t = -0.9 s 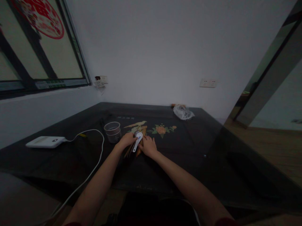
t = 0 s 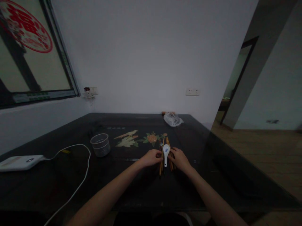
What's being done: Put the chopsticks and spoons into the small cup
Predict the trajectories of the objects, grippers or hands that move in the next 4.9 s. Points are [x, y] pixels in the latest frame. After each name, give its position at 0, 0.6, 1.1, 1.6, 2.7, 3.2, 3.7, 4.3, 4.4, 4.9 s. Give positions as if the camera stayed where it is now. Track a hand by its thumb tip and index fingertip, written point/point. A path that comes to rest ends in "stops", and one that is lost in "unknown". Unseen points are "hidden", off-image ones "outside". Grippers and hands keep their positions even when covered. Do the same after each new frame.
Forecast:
small translucent plastic cup: [101, 145] [101, 145] [101, 145] [101, 145] [101, 145] [102, 144] [139, 134] [152, 144] [151, 144] [155, 148]
pair of wooden chopsticks: [170, 157] [180, 160] [177, 157] stops
pair of wooden chopsticks: [162, 158] [169, 158] stops
pair of wooden chopsticks: [167, 143] [171, 148] [176, 156] stops
white ceramic soup spoon: [166, 153] [172, 153] stops
left hand: [163, 160]/[165, 157] [167, 163]/[171, 159] [167, 165]/[171, 159] [164, 158]/[168, 156] [88, 145]/[88, 141] [97, 145]/[100, 144] [138, 143]/[136, 132] [153, 153]/[150, 141] [154, 154]/[150, 142] [155, 159]/[151, 145]
right hand: [169, 155]/[168, 150] [177, 155]/[176, 154] [178, 155]/[177, 155] [176, 151]/[178, 153] [112, 151]/[113, 141] unknown

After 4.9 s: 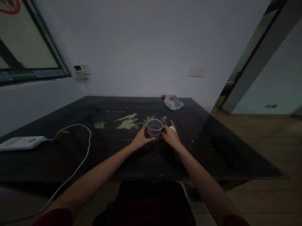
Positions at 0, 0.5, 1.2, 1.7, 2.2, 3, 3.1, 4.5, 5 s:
pair of wooden chopsticks: [177, 137] [177, 137] [177, 137] [177, 137] [177, 137] [179, 133] [180, 133] [166, 128] [164, 127]
left hand: [155, 139]/[151, 127] [154, 140]/[151, 125] [144, 126]/[143, 122] [160, 156]/[158, 157] [163, 161]/[162, 161] [163, 159]/[163, 161] [162, 159]/[163, 161] [159, 149]/[159, 150] [159, 149]/[156, 153]
right hand: [163, 132]/[159, 129] [163, 133]/[158, 130] [173, 125]/[171, 124] [178, 130]/[179, 130] [176, 131]/[178, 131] [178, 132]/[177, 130] [179, 132]/[177, 130] [161, 134]/[159, 133] [160, 134]/[159, 133]

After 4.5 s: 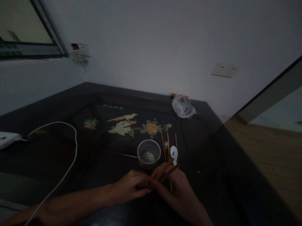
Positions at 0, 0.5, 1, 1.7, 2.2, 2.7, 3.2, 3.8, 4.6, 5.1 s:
pair of wooden chopsticks: [164, 175] [162, 174] [167, 171] [216, 169] [157, 139] [158, 138] [152, 143] [153, 142] [153, 136] [154, 137]
left hand: [150, 190]/[150, 188] [150, 190]/[146, 191] [152, 188]/[156, 182] [140, 156]/[136, 138] [150, 164]/[141, 135] [151, 167]/[148, 143] stops
right hand: [155, 181]/[152, 180] [153, 183]/[151, 180] [155, 184]/[155, 179] [201, 160]/[196, 147] [156, 138]/[155, 131] [154, 140]/[154, 134] [150, 143]/[151, 142] [150, 142]/[151, 140] [151, 137]/[151, 138] [154, 137]/[152, 136]

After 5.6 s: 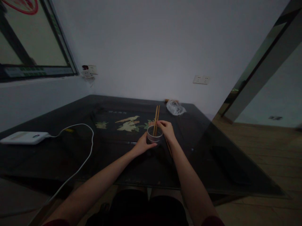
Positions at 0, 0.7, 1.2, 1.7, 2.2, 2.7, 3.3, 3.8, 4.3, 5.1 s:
left hand: [156, 144]/[153, 131] [156, 144]/[153, 131] [156, 144]/[152, 132] [155, 144]/[151, 132] [147, 133]/[144, 124] [169, 161]/[171, 162] [171, 146]/[170, 142] [170, 148]/[168, 144] [170, 149]/[169, 145] [167, 150]/[163, 150]
right hand: [157, 122]/[155, 124] [158, 122]/[157, 124] [175, 128]/[173, 130] [176, 132]/[174, 135] [176, 133]/[174, 135] [176, 134]/[175, 136] [175, 135]/[173, 136] [172, 139]/[171, 139] [171, 141]/[171, 140] [174, 137]/[173, 138]

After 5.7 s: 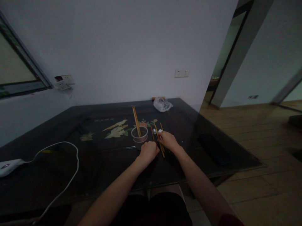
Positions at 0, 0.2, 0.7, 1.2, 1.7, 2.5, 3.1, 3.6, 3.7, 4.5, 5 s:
pair of wooden chopsticks: [158, 140] [158, 140] [159, 140] [159, 141] [158, 140] [159, 138] [162, 126] [160, 123] [159, 123] [155, 131] [152, 132]
left hand: [156, 147]/[154, 148] [156, 146]/[154, 147] [159, 146]/[156, 149] [160, 147]/[156, 150] [160, 149]/[157, 149] [159, 145]/[159, 152] [163, 140]/[163, 143] [160, 141]/[161, 141] [158, 142]/[159, 142] [150, 144]/[153, 137] [149, 138]/[150, 133]
right hand: [159, 139]/[159, 139] [158, 141]/[160, 140] [159, 140]/[159, 140] [159, 137]/[160, 140] [159, 137]/[160, 141] [160, 136]/[160, 138] [160, 127]/[162, 124] [158, 130]/[158, 129] [156, 132]/[157, 131] [152, 139]/[153, 138] [150, 141]/[151, 142]

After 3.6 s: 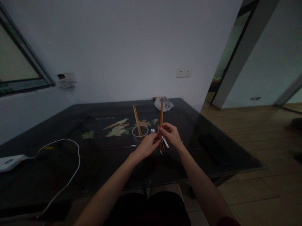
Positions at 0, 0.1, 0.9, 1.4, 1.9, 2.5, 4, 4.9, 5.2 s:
pair of wooden chopsticks: [161, 122] [160, 122] [156, 130] [154, 131] [150, 133] [150, 133] [130, 116] [136, 120] [136, 121]
left hand: [161, 141]/[162, 141] [159, 142]/[160, 141] [151, 143]/[154, 137] [150, 137]/[151, 132] [151, 137]/[150, 135] [151, 138]/[150, 137] [131, 115]/[131, 115] [136, 121]/[136, 122] [137, 121]/[136, 122]
right hand: [159, 129]/[159, 128] [157, 132]/[158, 130] [153, 138]/[154, 137] [151, 140]/[152, 141] [149, 143]/[149, 143] [148, 143]/[148, 144] [143, 145]/[144, 132] stops

